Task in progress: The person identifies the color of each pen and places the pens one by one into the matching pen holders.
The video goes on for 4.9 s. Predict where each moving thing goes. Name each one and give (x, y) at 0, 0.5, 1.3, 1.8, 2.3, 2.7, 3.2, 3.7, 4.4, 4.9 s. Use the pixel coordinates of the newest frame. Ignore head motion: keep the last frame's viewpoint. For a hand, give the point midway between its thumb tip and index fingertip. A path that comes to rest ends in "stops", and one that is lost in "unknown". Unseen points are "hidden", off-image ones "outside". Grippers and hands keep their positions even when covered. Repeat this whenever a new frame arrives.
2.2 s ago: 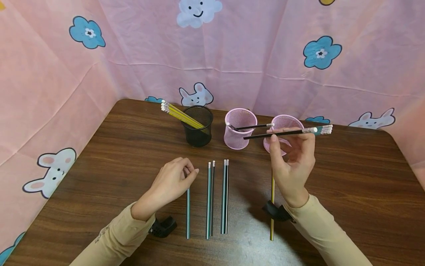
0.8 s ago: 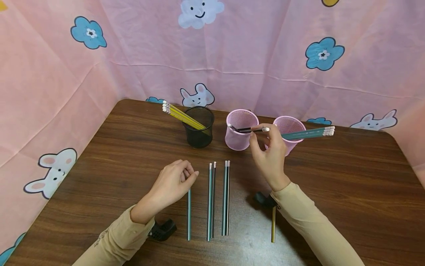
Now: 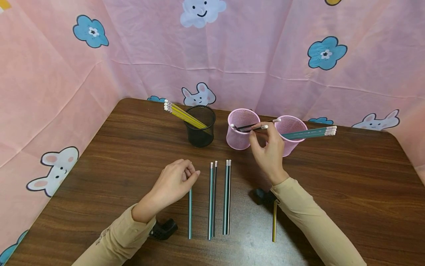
left hand: (190, 175) (190, 175) (189, 174) (190, 175) (195, 178) (200, 180) (205, 182) (218, 183) (246, 194) (260, 196)
right hand: (247, 129) (248, 128) (249, 132) (248, 150) (241, 168) (242, 179) (248, 186) (259, 189) (275, 193) (282, 197)

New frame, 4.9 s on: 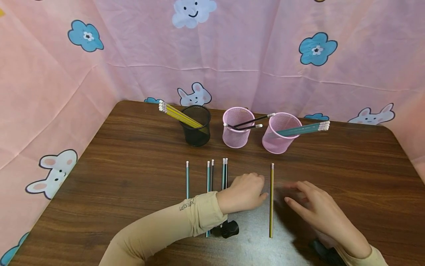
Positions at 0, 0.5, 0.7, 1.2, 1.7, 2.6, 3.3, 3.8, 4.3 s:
yellow pencil: (272, 200) (272, 200) (270, 199) (266, 194) (266, 191) (246, 156) (196, 120) (175, 108) (169, 109)
left hand: (256, 193) (267, 198) (264, 197) (261, 194) (261, 187) (239, 158) (191, 123) (170, 110) (163, 110)

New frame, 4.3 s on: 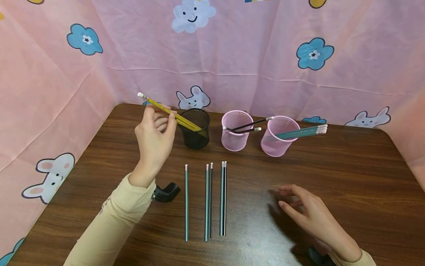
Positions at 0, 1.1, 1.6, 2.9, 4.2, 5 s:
yellow pencil: (169, 112) (181, 126) stops
left hand: (163, 113) (169, 123) (170, 124) (173, 156) stops
right hand: (271, 196) (265, 195) (260, 193) (221, 190) (180, 194) (180, 187)

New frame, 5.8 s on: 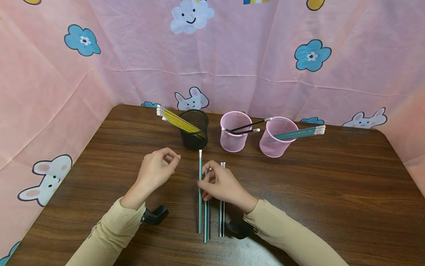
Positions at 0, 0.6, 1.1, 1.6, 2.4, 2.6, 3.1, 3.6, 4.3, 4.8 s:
teal pencil: (200, 191) (240, 167) (268, 151) (315, 131) (299, 135) stops
left hand: (173, 158) (179, 162) (181, 163) (181, 164) (183, 168) (183, 169) (184, 168) (190, 172) (200, 179) (203, 180)
right hand: (193, 178) (234, 165) (263, 150) (305, 130) (290, 135) (290, 136) (292, 134) (293, 139) (286, 155) (282, 167)

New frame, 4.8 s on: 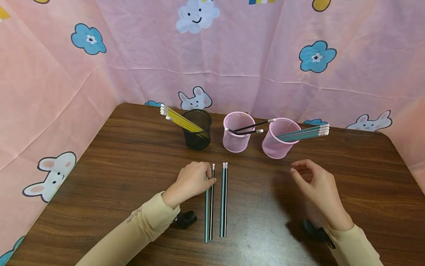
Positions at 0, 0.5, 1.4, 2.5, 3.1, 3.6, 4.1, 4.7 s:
black pencil with white eraser: (212, 201) (214, 201) (221, 176) (220, 143) (228, 139) (232, 134) (230, 129) (230, 130)
left hand: (206, 180) (207, 183) (213, 164) (210, 141) (222, 141) (225, 135) (221, 127) (219, 130)
right hand: (285, 168) (276, 176) (271, 180) (268, 184) (266, 185) (265, 187) (267, 188) (260, 192)

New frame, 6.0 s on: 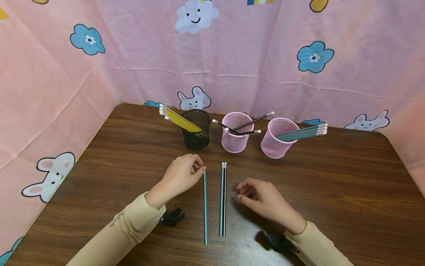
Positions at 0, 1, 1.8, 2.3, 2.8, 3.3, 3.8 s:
teal pencil: (222, 199) (222, 199) (220, 198) (223, 195) (231, 183) (261, 170) (296, 156)
left hand: (198, 168) (192, 175) (191, 177) (192, 178) (194, 178) (197, 178) (201, 177)
right hand: (232, 194) (217, 190) (213, 191) (218, 189) (226, 184) (248, 172) (279, 157)

